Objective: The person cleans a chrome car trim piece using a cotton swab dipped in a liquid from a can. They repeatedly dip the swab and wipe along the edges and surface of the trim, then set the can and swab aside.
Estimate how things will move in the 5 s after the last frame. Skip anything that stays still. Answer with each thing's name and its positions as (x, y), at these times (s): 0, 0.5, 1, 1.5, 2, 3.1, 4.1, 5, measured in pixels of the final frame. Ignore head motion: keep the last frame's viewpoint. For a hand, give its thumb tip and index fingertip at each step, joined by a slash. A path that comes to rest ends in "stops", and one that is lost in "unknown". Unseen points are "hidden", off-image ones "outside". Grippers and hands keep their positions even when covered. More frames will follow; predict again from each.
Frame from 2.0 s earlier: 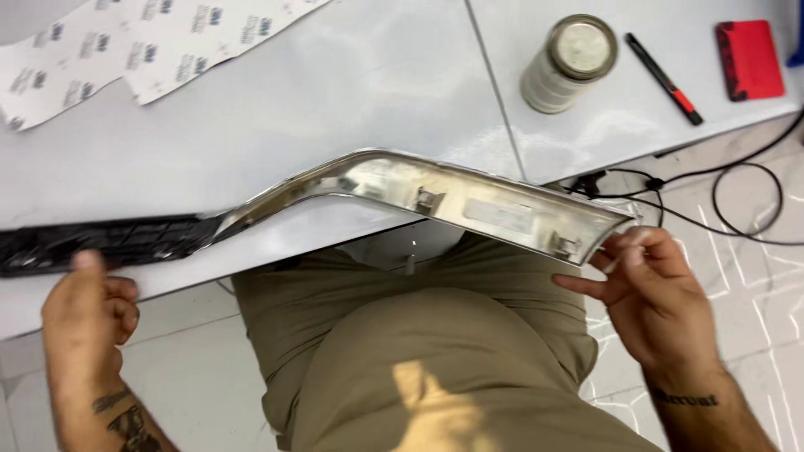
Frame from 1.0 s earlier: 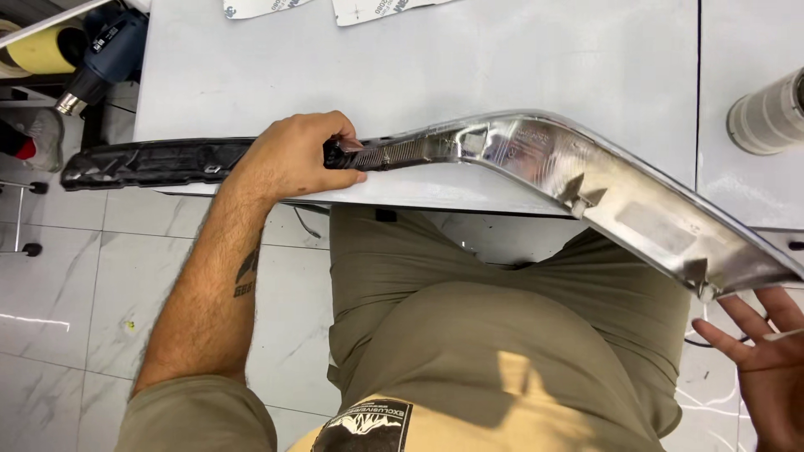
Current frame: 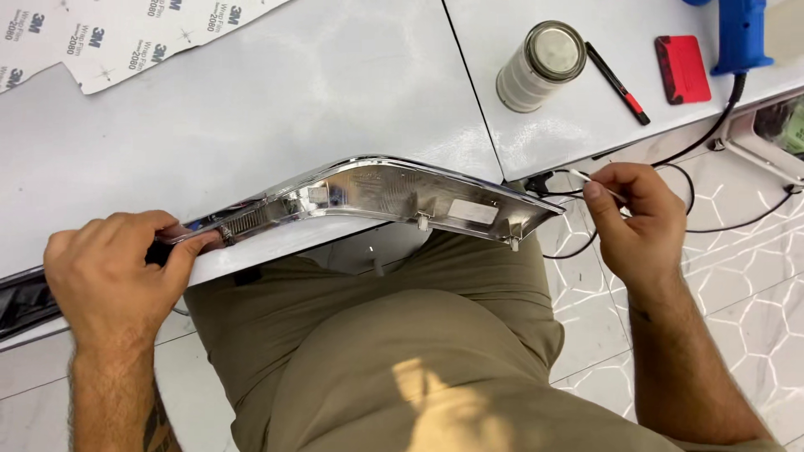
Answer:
white cotton swab: (593, 182) (584, 200) (613, 45) (607, 39) (573, 68) (680, 4) (562, 35) (589, 28)
round metal can lid: (555, 50) (555, 50) (555, 50) (555, 50) (551, 39) (611, 27) (574, 90) (574, 90)
right hand: (591, 183)/(598, 181) (576, 198)/(577, 194) (623, 55)/(620, 66) (575, 81)/(595, 44) (582, 64)/(568, 57) (643, 30)/(659, 51) (569, 24)/(564, 16) (604, 24)/(606, 24)

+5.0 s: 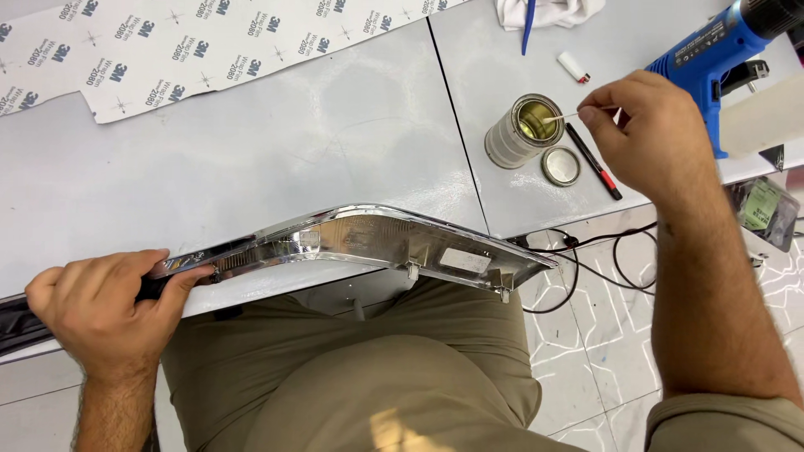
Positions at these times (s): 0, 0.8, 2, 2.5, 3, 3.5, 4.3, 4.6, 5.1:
chrome and black car trim piece: (241, 259) (241, 257) (231, 251) (227, 253) (229, 253) (222, 256) (214, 260) stops
white cotton swab: (573, 114) (591, 130) (417, 200) (389, 206) (374, 207) (293, 222) (286, 224) (260, 232) (220, 247)
left hand: (215, 262)/(163, 265) (213, 261)/(160, 265) (204, 258)/(151, 253) (205, 256)/(152, 253) (206, 254)/(152, 253) (198, 256)/(148, 257) (198, 261)/(145, 259) (197, 261)/(144, 259) (203, 263)/(139, 249)
right hand: (585, 112)/(587, 112) (594, 122)/(590, 123) (425, 198)/(429, 194) (398, 202)/(390, 202) (388, 201)/(377, 204) (308, 221)/(301, 223) (298, 217)/(287, 220) (275, 231)/(265, 230) (229, 245)/(227, 246)

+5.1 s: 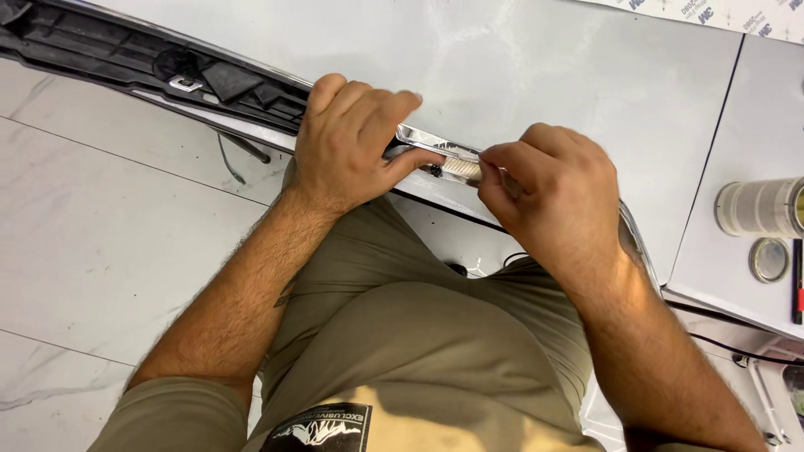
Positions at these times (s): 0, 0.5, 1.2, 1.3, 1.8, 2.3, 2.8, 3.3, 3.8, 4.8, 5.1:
white cotton swab: (479, 157) (427, 148) (412, 142) (413, 143) (432, 154) (417, 145) (472, 156) (417, 140) (433, 140) (464, 154) (499, 160)
left hand: (449, 161)/(410, 115) (440, 146)/(393, 87) (410, 126)/(390, 77) (413, 126)/(388, 77) (433, 144)/(396, 81) (419, 135)/(398, 83) (435, 143)/(397, 84) (428, 139)/(398, 84) (428, 140)/(396, 85) stops
right hand: (487, 160)/(489, 161) (435, 147)/(439, 150) (431, 141)/(433, 149) (432, 142)/(437, 156) (442, 149)/(461, 176) (436, 148)/(439, 158) (492, 160)/(495, 172) (428, 139)/(426, 139) (436, 137)/(441, 144) (480, 160)/(481, 169) (512, 167)/(517, 178)

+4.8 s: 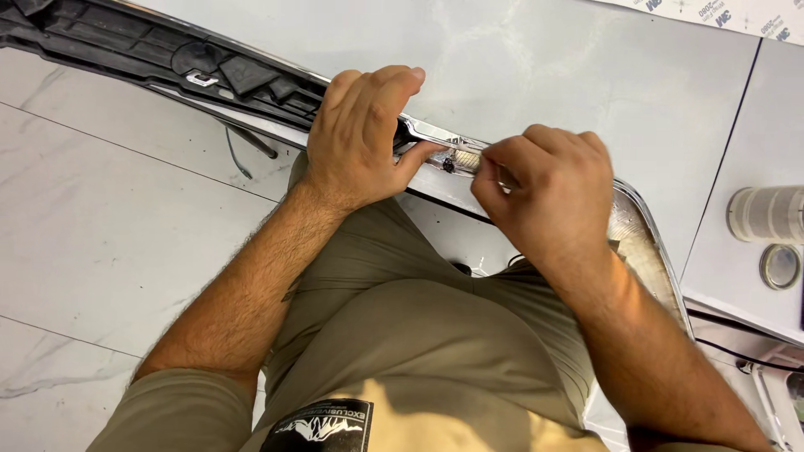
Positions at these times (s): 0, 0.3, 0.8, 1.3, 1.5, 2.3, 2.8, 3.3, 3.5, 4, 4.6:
chrome and black car trim piece: (467, 159) (473, 163) (476, 163) (477, 162) (476, 163) (459, 162) (452, 160) (438, 161) (433, 159) (433, 152) (422, 151)
white cotton swab: (477, 153) (512, 161) (571, 172) (547, 165) (566, 172) (682, 261) (661, 246) (690, 327) (694, 334) (693, 333) (686, 361)
left hand: (448, 140)/(413, 79) (446, 141)/(414, 81) (450, 138)/(425, 111) (451, 137)/(425, 99) (445, 141)/(423, 99) (426, 138)/(409, 93) (420, 136)/(398, 95) (412, 133)/(398, 95) (411, 130)/(389, 91) (420, 129)/(394, 88) (405, 129)/(378, 85)
right hand: (494, 159)/(494, 169) (525, 168)/(530, 179) (586, 178)/(580, 179) (558, 170)/(558, 170) (574, 175)/(577, 178) (686, 260)/(686, 266) (670, 253)/(675, 256) (699, 332)/(700, 338) (705, 342)/(701, 342) (701, 337)/(698, 341) (694, 375)/(689, 368)

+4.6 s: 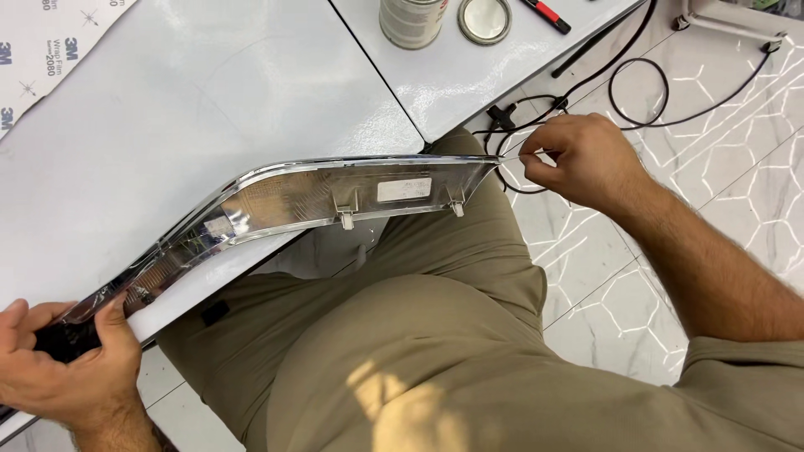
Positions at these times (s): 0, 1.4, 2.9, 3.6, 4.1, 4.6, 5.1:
white cotton swab: (518, 156) (514, 155) (512, 162) (499, 180) (502, 180) (502, 171) (503, 162)
left hand: (109, 289)/(21, 308) (114, 283)/(43, 333) (123, 288)/(24, 315) (119, 285)/(17, 318) (117, 284)/(18, 313) stops
right hand: (532, 160)/(526, 158) (519, 166)/(516, 167) (511, 169)/(511, 171) (501, 176)/(488, 179) (504, 177)/(489, 183) (504, 168)/(493, 173) (502, 165)/(498, 169)

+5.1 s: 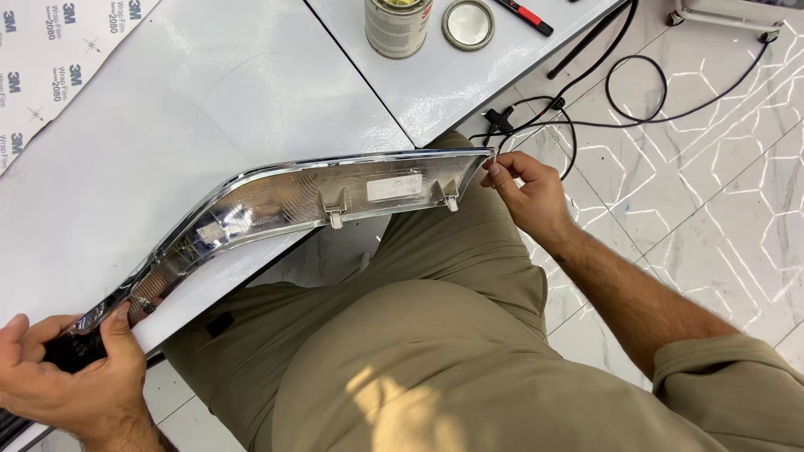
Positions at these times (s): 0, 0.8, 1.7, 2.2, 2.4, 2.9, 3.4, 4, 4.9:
chrome and black car trim piece: (155, 284) (154, 282) (153, 283) (152, 282) (154, 281) (158, 280) (155, 279) (155, 278) (136, 290)
white cotton swab: (492, 163) (520, 141) (504, 152) (472, 152) (447, 152) (364, 157) (264, 165) (164, 233) (138, 263)
left hand: (119, 297)/(23, 323) (113, 300)/(19, 327) (118, 296)/(24, 324) (110, 300)/(18, 321) (119, 300)/(16, 322) (113, 298)/(18, 322) (116, 296)/(17, 321) (129, 293)/(29, 308) (115, 295)/(17, 313)
right hand: (492, 166)/(488, 170) (525, 142)/(523, 136) (515, 150)/(509, 148) (477, 150)/(475, 149) (458, 150)/(451, 151) (377, 152)/(373, 159) (274, 160)/(264, 162) (172, 224)/(179, 229) (139, 254)/(154, 255)

